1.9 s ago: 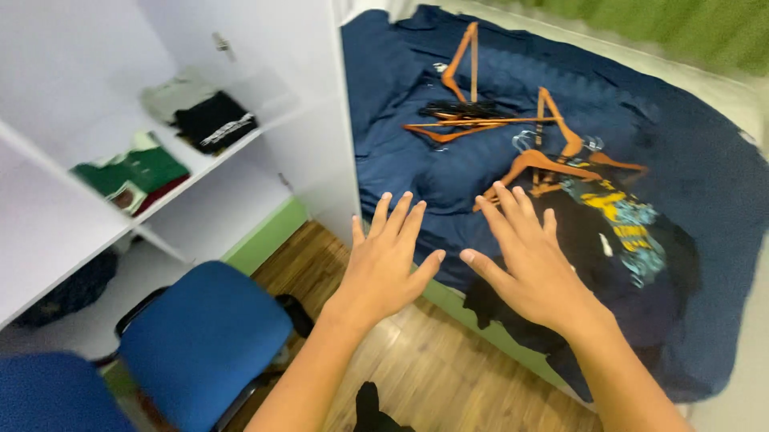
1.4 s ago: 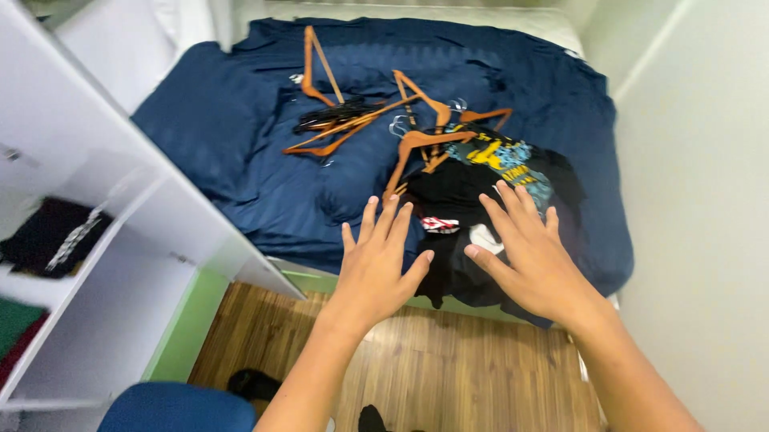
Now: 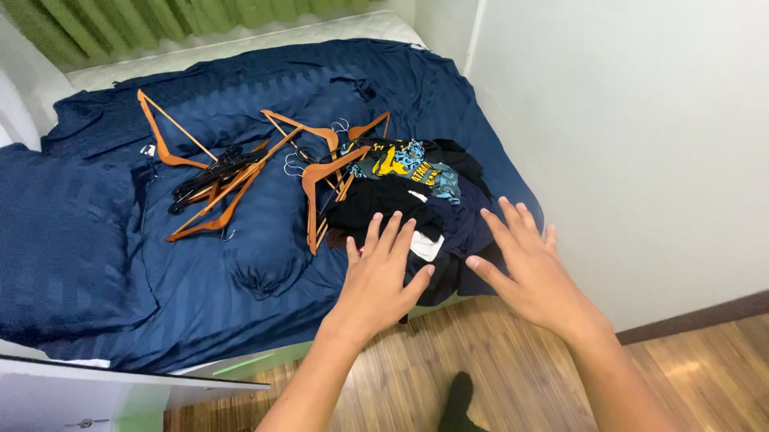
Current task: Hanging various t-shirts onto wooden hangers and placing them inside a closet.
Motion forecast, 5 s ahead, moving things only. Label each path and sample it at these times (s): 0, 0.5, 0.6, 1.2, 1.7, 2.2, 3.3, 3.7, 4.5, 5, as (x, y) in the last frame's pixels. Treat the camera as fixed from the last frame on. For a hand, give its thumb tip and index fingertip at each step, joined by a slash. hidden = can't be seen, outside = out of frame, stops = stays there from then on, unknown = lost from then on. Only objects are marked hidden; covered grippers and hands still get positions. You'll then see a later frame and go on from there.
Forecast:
black t-shirt with white and red lettering: (402, 216) (402, 216) (402, 216) (402, 216) (402, 216) (402, 216) (402, 216) (380, 159) (393, 78) (402, 87)
left hand: (428, 271)/(410, 220) (460, 197)/(437, 158) (468, 185)/(444, 147) (422, 162)/(399, 128) (352, 159)/(337, 128) (360, 192)/(352, 169) (390, 227)/(383, 211) (385, 209)/(378, 187) (395, 111)/(391, 109) (383, 115)/(377, 113)
right hand: (474, 263)/(489, 212) (502, 182)/(509, 140) (505, 169)/(511, 127) (459, 153)/(463, 117) (384, 146)/(393, 116) (389, 188)/(399, 164) (397, 221)/(395, 200) (399, 191)/(398, 185) (426, 134)/(430, 129) (445, 143)/(445, 134)

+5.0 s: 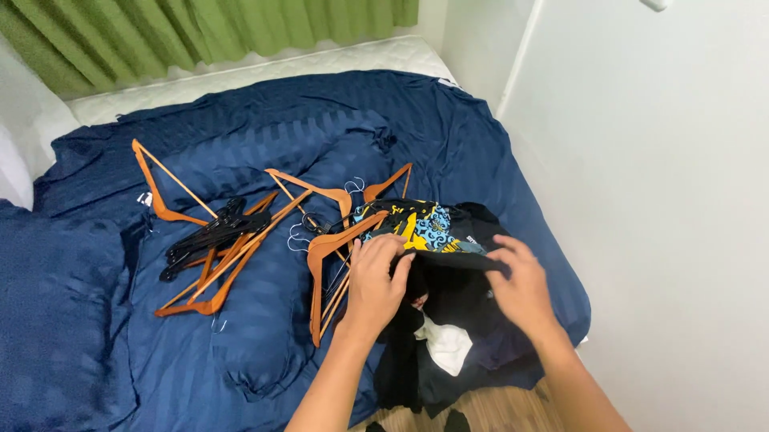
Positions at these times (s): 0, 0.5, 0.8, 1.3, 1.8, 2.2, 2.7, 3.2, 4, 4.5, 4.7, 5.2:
black t-shirt with white and red lettering: (445, 300) (444, 307) (444, 306) (443, 309) (449, 317) (457, 312) (433, 310) (425, 304) (435, 283) (445, 280) (450, 280) (463, 277)
left hand: (409, 256)/(401, 254) (446, 281)/(438, 272) (426, 296)/(421, 276) (445, 278)/(446, 264) (467, 284)/(465, 273) (470, 305)/(458, 281) (405, 278)/(399, 261) (401, 267)/(387, 231) (389, 234)/(386, 218) (421, 228)/(422, 210) (440, 224)/(444, 210) (449, 254)/(439, 235)
right hand: (487, 271)/(487, 258) (464, 274)/(463, 264) (480, 272)/(480, 262) (466, 288)/(469, 266) (478, 302)/(478, 274) (509, 284)/(508, 272) (478, 273)/(478, 262) (431, 258)/(416, 240) (452, 255)/(451, 225) (464, 220)/(456, 199) (463, 222)/(468, 217) (540, 174)/(541, 170)

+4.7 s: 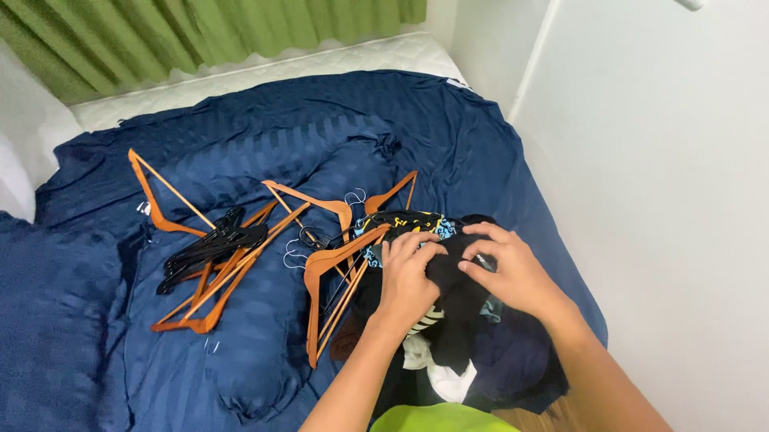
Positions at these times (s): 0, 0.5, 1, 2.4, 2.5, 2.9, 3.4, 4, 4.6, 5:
black t-shirt with white and red lettering: (454, 306) (486, 302) (499, 302) (483, 306) (485, 306) (473, 303) (483, 300) (476, 310) (463, 326) (457, 325)
left hand: (438, 269)/(443, 255) (448, 297)/(439, 275) (478, 287)/(475, 273) (467, 271)/(463, 255) (471, 278)/(451, 245) (428, 274)/(423, 266) (456, 249)/(451, 240) (456, 256)/(449, 249) (423, 279)/(418, 270) (423, 269)/(414, 261)
right hand: (464, 269)/(469, 262) (550, 222)/(552, 217) (528, 230)/(527, 219) (492, 263)/(488, 255) (498, 253)/(494, 243) (511, 246)/(507, 240) (522, 246)/(514, 237) (496, 269)/(495, 261) (493, 262)/(496, 254) (460, 291)/(464, 261)

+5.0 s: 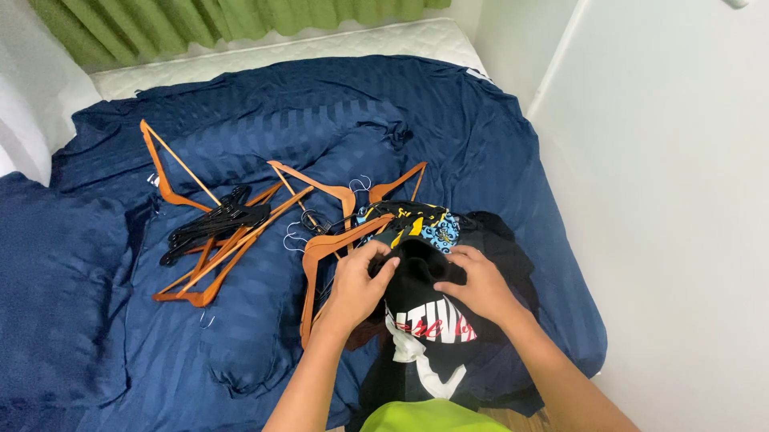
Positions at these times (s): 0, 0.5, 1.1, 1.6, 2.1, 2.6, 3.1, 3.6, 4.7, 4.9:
black t-shirt with white and red lettering: (430, 319) (443, 311) (453, 309) (430, 319) (416, 310) (387, 289) (379, 284) (381, 284) (428, 312) (436, 316)
wooden hanger: (317, 252) (317, 252) (317, 252) (317, 252) (317, 252) (317, 252) (317, 252) (332, 252) (408, 215) (404, 212)
left hand: (397, 262)/(389, 253) (392, 256)/(395, 242) (409, 257)/(407, 249) (378, 258)/(373, 258) (355, 270)/(346, 260) (332, 262)/(319, 245) (325, 254)/(300, 234) (325, 250)/(309, 243) (379, 210)/(379, 203) (377, 211)/(375, 199)
right hand: (439, 285)/(446, 256) (504, 234)/(504, 224) (529, 236)/(530, 233) (475, 253)/(478, 245) (420, 253)/(425, 245) (366, 242)/(371, 236) (361, 235)/(367, 229) (371, 232)/(376, 227) (445, 258)/(446, 253) (455, 263)/(453, 258)

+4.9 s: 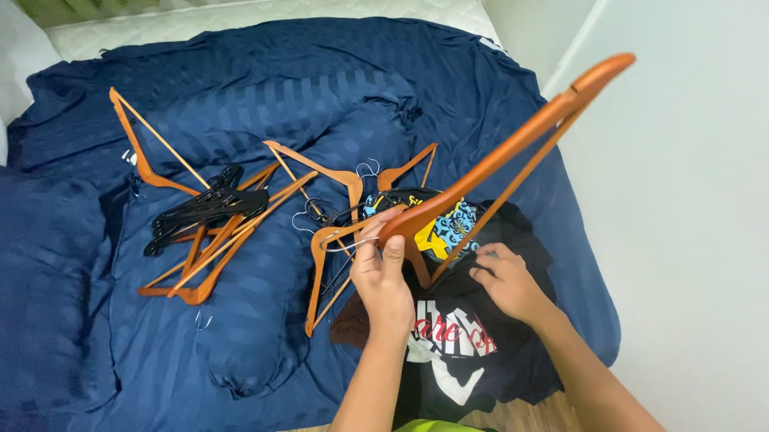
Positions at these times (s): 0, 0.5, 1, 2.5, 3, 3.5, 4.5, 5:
black t-shirt with white and red lettering: (454, 331) (464, 339) (469, 354) (463, 346) (467, 343) (468, 341) (475, 352) (467, 352)
wooden hanger: (427, 222) (430, 233) (448, 249) (442, 270) (448, 274) (446, 285) (446, 281) (439, 278)
left hand: (405, 232)/(400, 214) (399, 253)/(393, 226) (428, 272)/(422, 239) (402, 287)/(399, 276) (417, 288)/(412, 274) (418, 303)/(398, 277) (492, 291)/(498, 282) (468, 290)/(487, 276)
right hand: (477, 274)/(474, 267) (487, 283)/(487, 279) (502, 297)/(503, 291) (553, 285)/(549, 276) (568, 282)/(561, 267) (549, 288)/(546, 274) (541, 295)/(535, 282) (507, 300)/(509, 282)

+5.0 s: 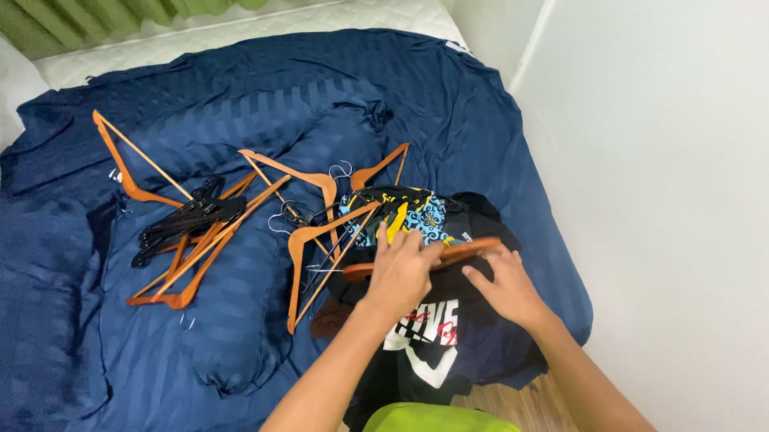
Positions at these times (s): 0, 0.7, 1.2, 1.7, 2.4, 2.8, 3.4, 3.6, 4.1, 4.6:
black t-shirt with white and red lettering: (433, 324) (429, 326) (424, 323) (428, 323) (436, 322) (439, 317) (441, 320) (445, 321) (451, 319) (452, 316)
wooden hanger: (408, 262) (400, 244) (398, 242) (403, 257) (413, 270) (423, 273) (436, 266) (443, 265) (450, 265) (455, 264)
left hand: (426, 264)/(441, 250) (413, 245)/(423, 230) (407, 247)/(417, 227) (408, 263)/(419, 247) (432, 276)/(440, 263) (435, 281)/(446, 271) (450, 279)/(459, 269) (459, 280)/(467, 270) (464, 275)/(471, 271) (467, 275)/(474, 269)
right hand: (466, 274)/(468, 258) (454, 263)/(458, 252) (460, 261)/(456, 252) (481, 245)/(465, 248) (491, 258)/(504, 270) (496, 273)/(495, 276) (513, 274)/(523, 276) (528, 278)/(535, 275) (531, 284)/(536, 288) (532, 286)/(537, 289)

